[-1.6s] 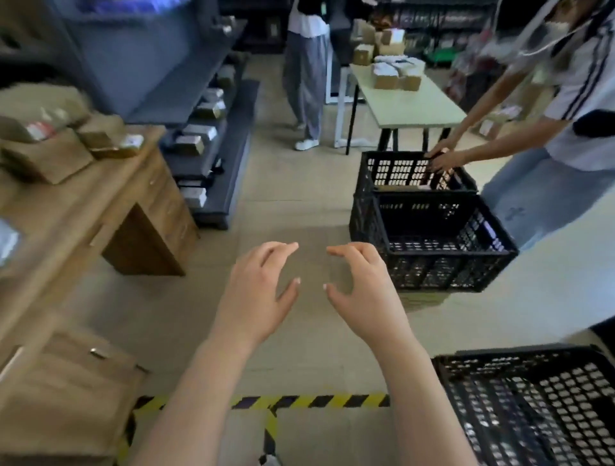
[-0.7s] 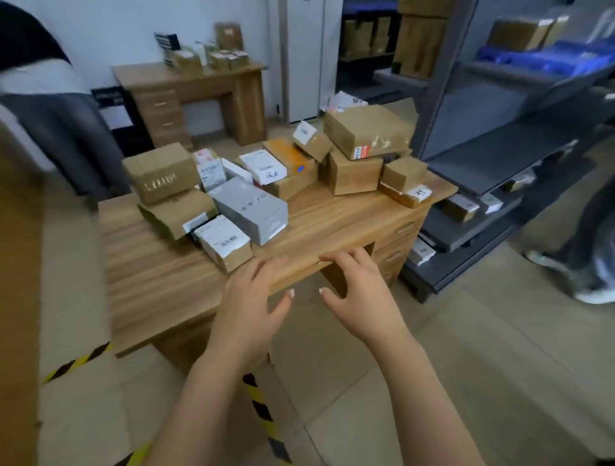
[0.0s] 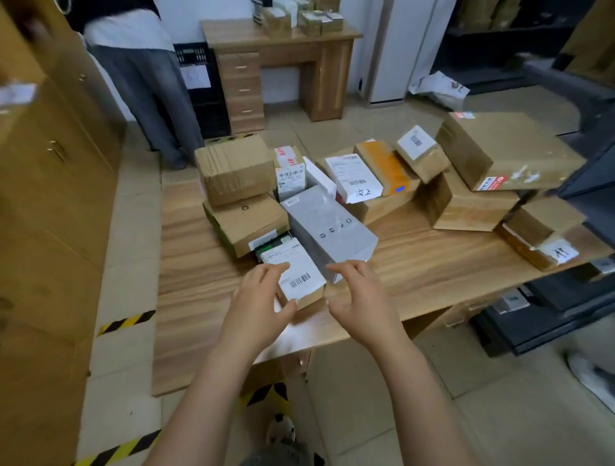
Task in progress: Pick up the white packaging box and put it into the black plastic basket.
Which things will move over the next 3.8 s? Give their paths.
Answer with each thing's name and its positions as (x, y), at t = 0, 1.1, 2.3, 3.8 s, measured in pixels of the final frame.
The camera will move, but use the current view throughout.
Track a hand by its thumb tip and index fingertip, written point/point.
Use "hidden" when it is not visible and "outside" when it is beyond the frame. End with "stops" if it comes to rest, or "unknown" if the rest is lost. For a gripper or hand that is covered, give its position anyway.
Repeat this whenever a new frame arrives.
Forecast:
small white-labeled packaging box: (293, 272) (295, 236) (291, 61) (313, 81)
left hand: (294, 296)/(287, 260) (311, 268)/(279, 222) (292, 129)/(272, 35) (314, 136)/(328, 87)
right hand: (329, 298)/(326, 265) (310, 262)/(303, 225) (309, 127)/(315, 45) (327, 144)/(344, 74)

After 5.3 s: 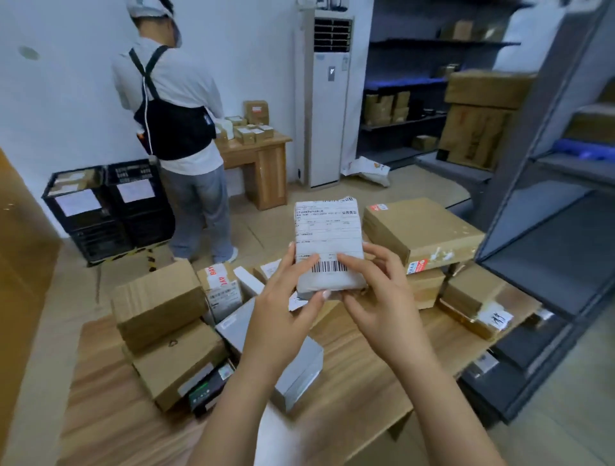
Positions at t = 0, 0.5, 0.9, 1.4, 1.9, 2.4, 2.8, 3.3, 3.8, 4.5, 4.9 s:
small white-labeled packaging box: (329, 246) (444, 446) hidden hidden hidden hidden hidden hidden hidden hidden hidden
left hand: (326, 293)/(321, 255) outside/(429, 446) unknown
right hand: (345, 294)/(338, 258) outside/(466, 442) unknown

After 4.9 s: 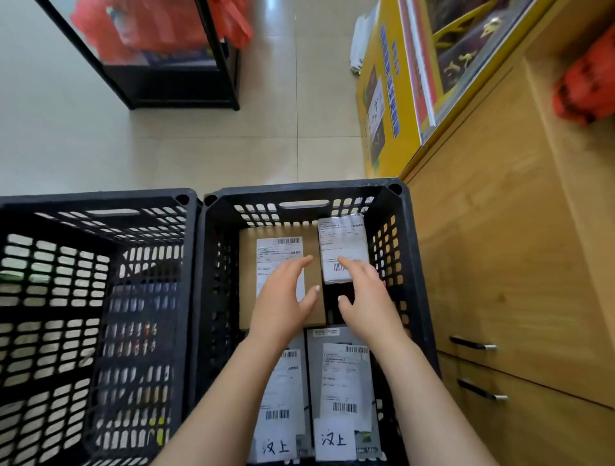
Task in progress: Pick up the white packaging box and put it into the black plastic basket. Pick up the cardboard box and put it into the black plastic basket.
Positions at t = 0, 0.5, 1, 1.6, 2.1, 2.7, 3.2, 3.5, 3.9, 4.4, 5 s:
left hand: (317, 285)/(312, 255) (157, 382)/(145, 306) unknown
right hand: (343, 293)/(340, 252) (204, 369)/(183, 278) unknown

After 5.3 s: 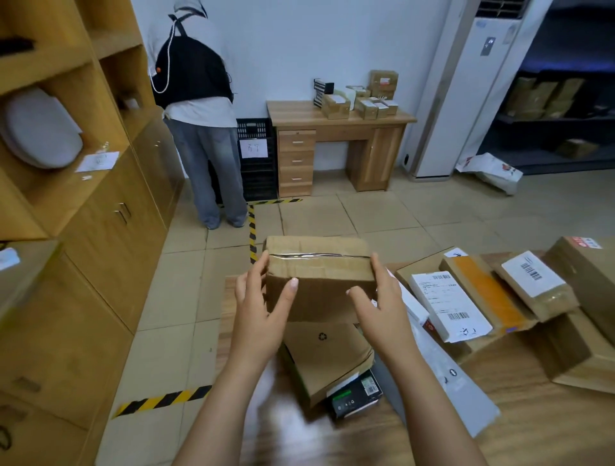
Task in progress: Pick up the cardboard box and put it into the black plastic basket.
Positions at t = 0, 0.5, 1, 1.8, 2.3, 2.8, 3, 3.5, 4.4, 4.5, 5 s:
brown cardboard box with red-circled label: (319, 276) (329, 274) (332, 267) (343, 260) (321, 315) (318, 320) (316, 317) (320, 311) (330, 213) (329, 212) (326, 230)
left hand: (295, 282)/(267, 248) (297, 287)/(280, 265) (316, 289)/(274, 256) (318, 277)/(297, 249) (304, 324)/(282, 305) (282, 332)/(259, 322) (296, 334)/(264, 314) (336, 337)/(282, 294) (331, 268)/(277, 193) (331, 267)/(276, 192) (329, 279)/(277, 207)
right hand: (347, 285)/(374, 248) (349, 297)/(389, 260) (349, 302)/(385, 252) (357, 299)/(396, 252) (341, 349)/(363, 305) (345, 326)/(352, 299) (342, 316)/(346, 292) (345, 320)/(346, 293) (359, 267)/(357, 227) (359, 266)/(357, 225) (356, 276)/(350, 239)

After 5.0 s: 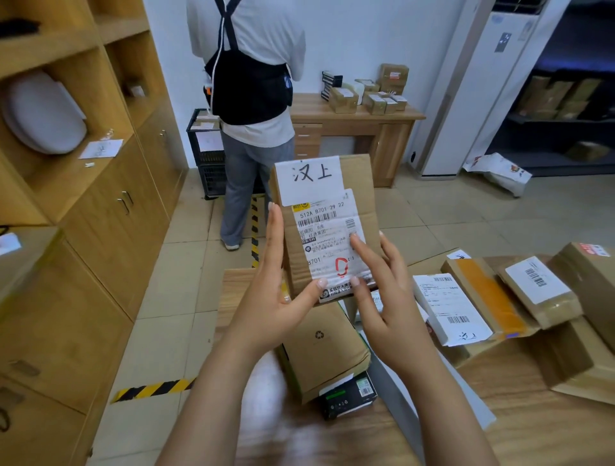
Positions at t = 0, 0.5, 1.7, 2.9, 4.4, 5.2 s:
brown cardboard box with red-circled label: (326, 229) (324, 273) hidden hidden hidden hidden
left hand: (326, 280)/(274, 203) (332, 315)/(274, 252) unknown
right hand: (354, 277)/(349, 239) (355, 304)/(343, 267) unknown

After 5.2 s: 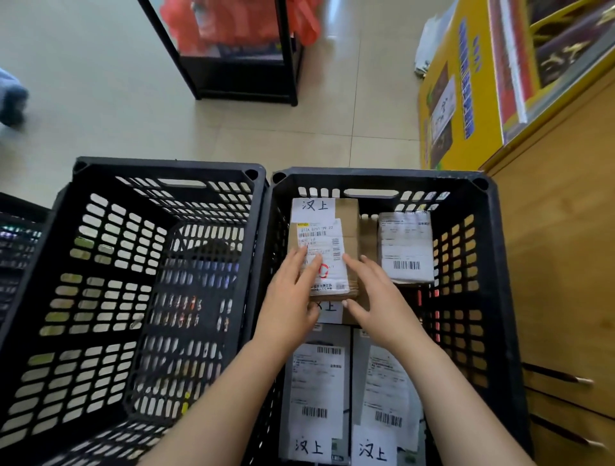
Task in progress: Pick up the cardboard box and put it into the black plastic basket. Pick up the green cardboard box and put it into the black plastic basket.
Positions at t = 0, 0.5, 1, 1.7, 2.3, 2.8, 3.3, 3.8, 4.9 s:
left hand: (313, 300)/(316, 252) (319, 298)/(317, 250) (234, 370)/(228, 290) unknown
right hand: (344, 299)/(344, 250) (345, 294)/(345, 248) (310, 356)/(279, 289) unknown

